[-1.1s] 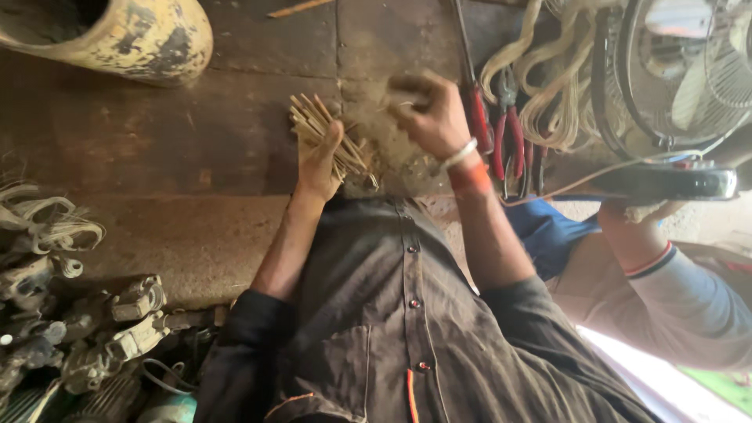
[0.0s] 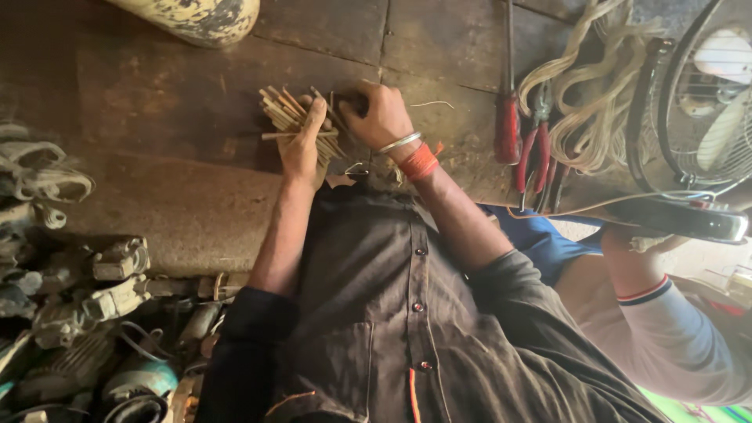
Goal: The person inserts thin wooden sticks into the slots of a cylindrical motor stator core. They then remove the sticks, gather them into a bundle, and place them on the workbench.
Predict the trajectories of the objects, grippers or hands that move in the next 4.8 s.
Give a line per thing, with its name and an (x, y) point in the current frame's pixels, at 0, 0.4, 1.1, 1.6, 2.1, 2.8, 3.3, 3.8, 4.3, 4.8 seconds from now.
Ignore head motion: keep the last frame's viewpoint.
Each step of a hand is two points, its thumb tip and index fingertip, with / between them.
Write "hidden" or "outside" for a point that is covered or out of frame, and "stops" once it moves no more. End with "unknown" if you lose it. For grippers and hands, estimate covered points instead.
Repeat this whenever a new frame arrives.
bundle of thin wooden sticks: (298, 121) (273, 130) (280, 126) (301, 121) (348, 123) (336, 94) (336, 90) (322, 78) (319, 75) (331, 77)
left hand: (317, 104)/(310, 98) (293, 108)/(291, 108) (293, 103)/(289, 110) (308, 100)/(308, 106) (338, 106)/(347, 102) (366, 84)/(349, 93) (365, 72)/(349, 81) (352, 61)/(336, 68) (347, 58)/(334, 67) (354, 61)/(343, 64)
right hand: (340, 104)/(343, 89) (335, 106)/(343, 97) outside (346, 16)/outside (387, 104)/(396, 94) (455, 146)/(459, 147) (460, 145)/(465, 143) (452, 111)/(455, 96) (448, 111)/(461, 96) (548, 122)/(551, 114)

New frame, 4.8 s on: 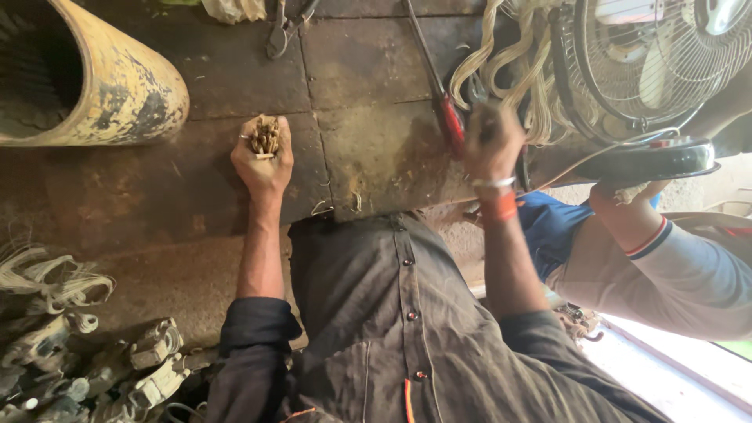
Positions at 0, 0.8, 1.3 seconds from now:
bundle of thin wooden sticks: (264, 136) (244, 125) (234, 161)
left hand: (281, 115)/(272, 121) (270, 106)/(270, 115) (259, 139)/(256, 147)
right hand: (478, 112)/(477, 105) (333, 175)/(331, 162) (384, 206)/(386, 196)

